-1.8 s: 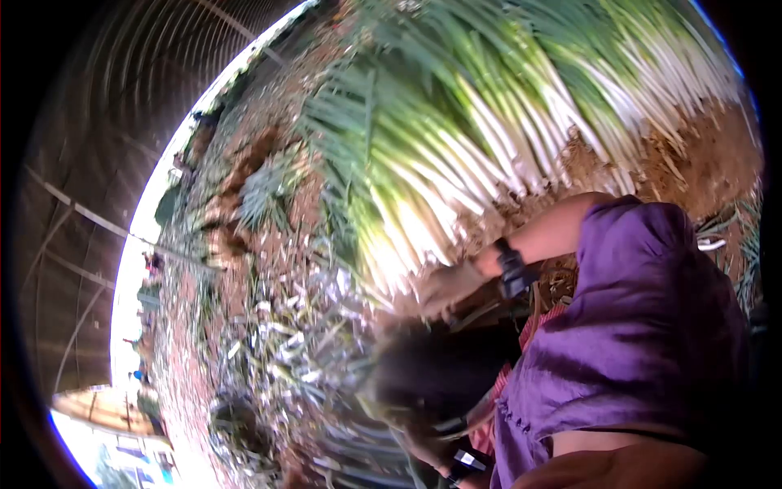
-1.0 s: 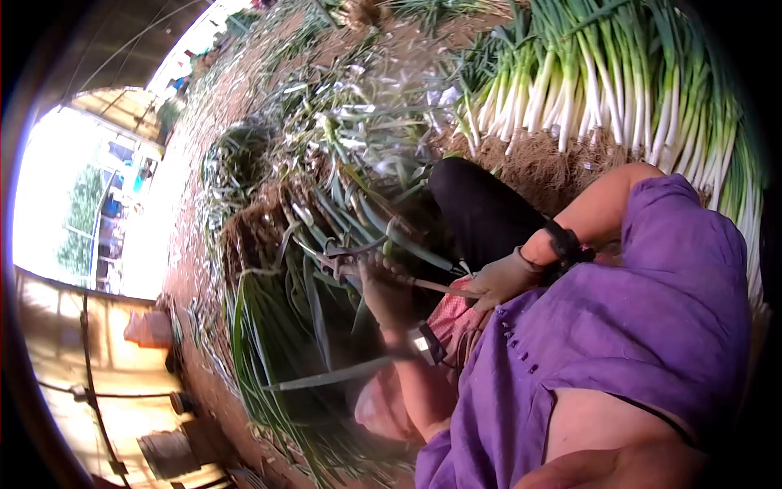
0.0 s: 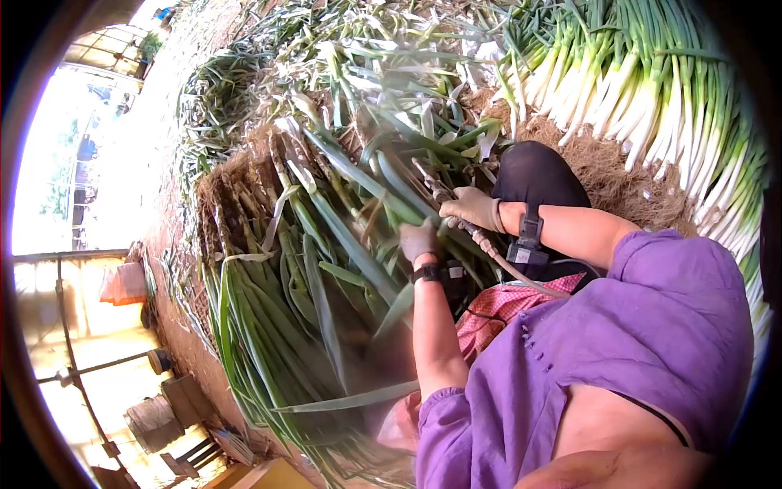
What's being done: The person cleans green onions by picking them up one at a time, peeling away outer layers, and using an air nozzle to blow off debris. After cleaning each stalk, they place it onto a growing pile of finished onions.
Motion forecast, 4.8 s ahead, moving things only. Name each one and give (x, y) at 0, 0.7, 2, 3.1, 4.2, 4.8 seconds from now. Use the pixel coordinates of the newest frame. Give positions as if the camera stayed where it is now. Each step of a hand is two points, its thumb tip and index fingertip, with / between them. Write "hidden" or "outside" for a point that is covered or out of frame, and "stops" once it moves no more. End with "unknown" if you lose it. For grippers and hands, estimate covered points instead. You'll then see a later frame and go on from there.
metal air nozzle with hose: (442, 198) (456, 152) (450, 248) (398, 179) (434, 254) (431, 247)
green onion: (393, 205) (400, 205) (381, 225) (395, 193) stops
green onion: hidden hidden hidden (346, 220) (372, 217) (387, 219)
left hand: (431, 217)/(415, 227) (421, 233)/(404, 238) (401, 234)/(419, 238) (414, 225)/(408, 235) (410, 247)/(414, 245) (428, 250)/(407, 245)
right hand: (441, 214)/(448, 213) (455, 174)/(457, 169) (464, 258)/(467, 243) (409, 196)/(412, 177) (466, 274)/(465, 255) (456, 266)/(452, 240)

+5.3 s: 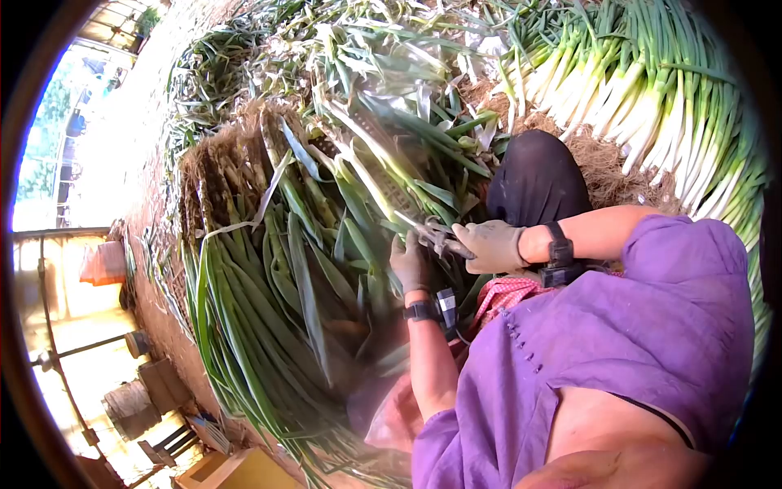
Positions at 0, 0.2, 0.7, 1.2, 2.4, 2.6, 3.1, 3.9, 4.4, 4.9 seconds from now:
metal air nozzle with hose: (442, 238) (408, 201) (393, 172) (403, 184) (404, 205) (404, 203) (349, 162) (426, 197) (413, 196) (421, 178)
green onion: (384, 203) (388, 203) (395, 199) (400, 200) (402, 163) (402, 163) hidden hidden hidden hidden
green onion: hidden hidden hidden hidden (336, 182) (354, 182) (167, 128) (381, 188) (382, 184) (407, 199)
left hand: (410, 231)/(411, 226) (418, 234)/(419, 230) (426, 234)/(423, 230) (425, 230)/(421, 227) (354, 210)/(349, 217) (366, 210)/(355, 215) (185, 128)/(194, 133) (403, 206)/(403, 210) (412, 199)/(376, 205) (437, 234)/(461, 232)
right hand: (471, 262)/(467, 237) (423, 218)/(421, 195) (407, 192)/(407, 168) (423, 204)/(422, 176) (424, 222)/(423, 203) (417, 224)/(420, 204) (372, 202)/(347, 150) (450, 223)/(455, 211) (433, 219)/(440, 205) (435, 199)/(448, 196)

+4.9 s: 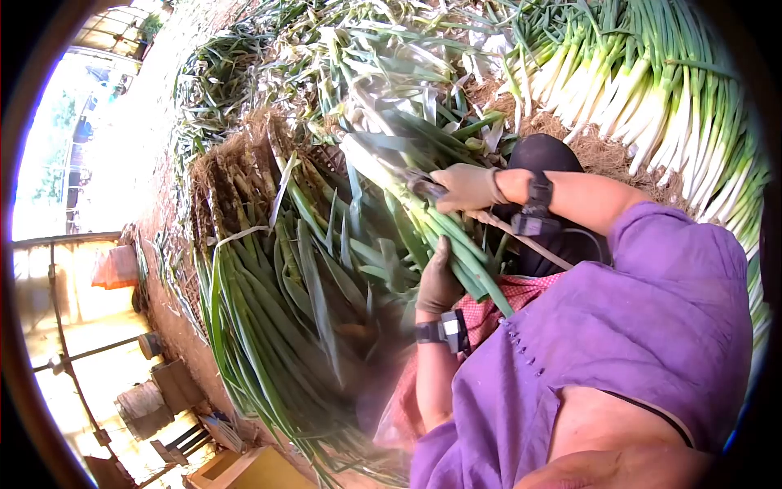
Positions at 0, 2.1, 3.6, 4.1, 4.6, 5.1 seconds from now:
metal air nozzle with hose: (425, 187) (407, 216) (422, 216) (365, 186) (413, 199) (378, 187)
green onion: (413, 205) (399, 183) hidden hidden hidden hidden
green onion: hidden (157, 210) (384, 201) (374, 212) (392, 221) (388, 199)
left hand: (443, 241)/(467, 238) (183, 195)/(177, 200) (395, 217)/(402, 218) (392, 220)/(405, 221) (405, 219)/(408, 215) (400, 215)/(388, 220)
right hand: (440, 207)/(452, 204) (423, 237)/(428, 218) (447, 240)/(452, 224) (384, 200)/(393, 188) (427, 219)/(435, 205) (400, 208)/(399, 184)

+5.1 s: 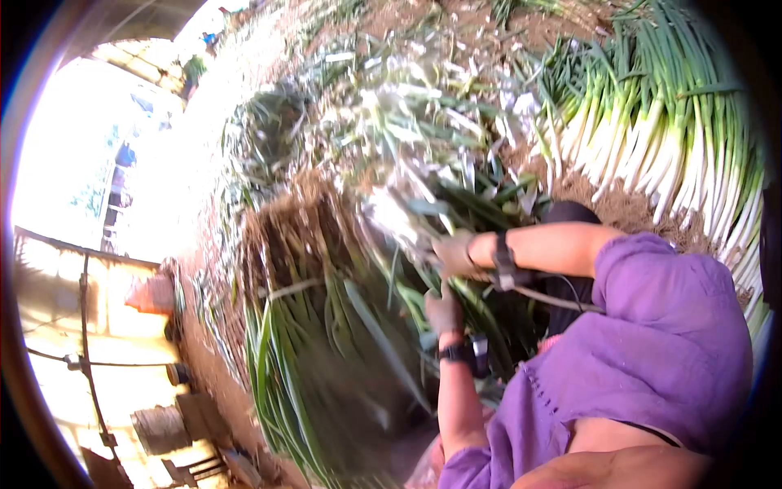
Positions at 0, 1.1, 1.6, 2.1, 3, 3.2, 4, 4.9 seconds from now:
metal air nozzle with hose: (424, 256) (478, 305) (440, 286) (407, 258) (440, 260) (441, 271) (451, 289) (436, 296)
green onion: (397, 275) (416, 292) (412, 286) (413, 288) (404, 270) stops
green onion: hidden hidden hidden hidden hidden (380, 271) (391, 286) (406, 284)
left hand: (443, 281)/(432, 286) (438, 299)/(437, 300) (438, 300)/(430, 306) (441, 299)/(433, 303) (424, 281)/(416, 287) (404, 277)/(384, 286) (416, 294)/(409, 292) (429, 300)/(426, 302)
right hand: (444, 276)/(443, 253) (500, 333)/(503, 320) (461, 311)/(467, 294) (423, 278)/(432, 265) (456, 280)/(462, 263) (459, 289)/(464, 269) (471, 308)/(474, 287) (454, 318)/(456, 295)

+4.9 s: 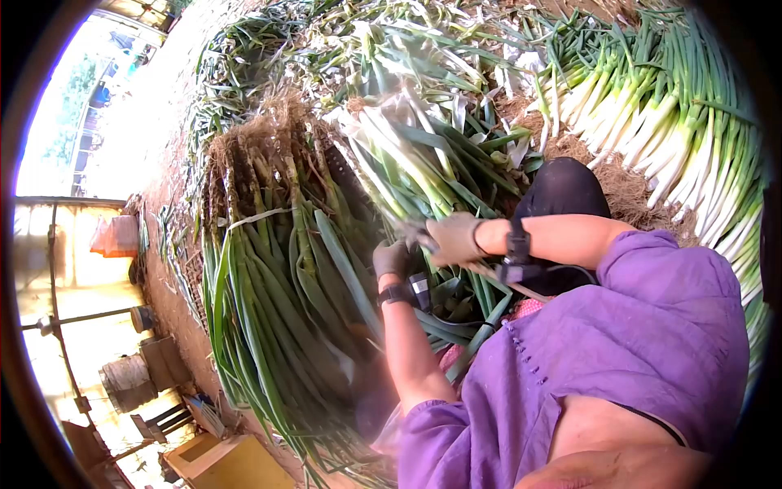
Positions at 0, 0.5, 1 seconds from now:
metal air nozzle with hose: (418, 235) (417, 229) (379, 195)
left hand: (405, 240)/(401, 242) (407, 218)/(392, 225) (412, 233)/(398, 238)
right hand: (437, 262)/(441, 237) (435, 254)/(440, 230) (394, 217)/(404, 200)

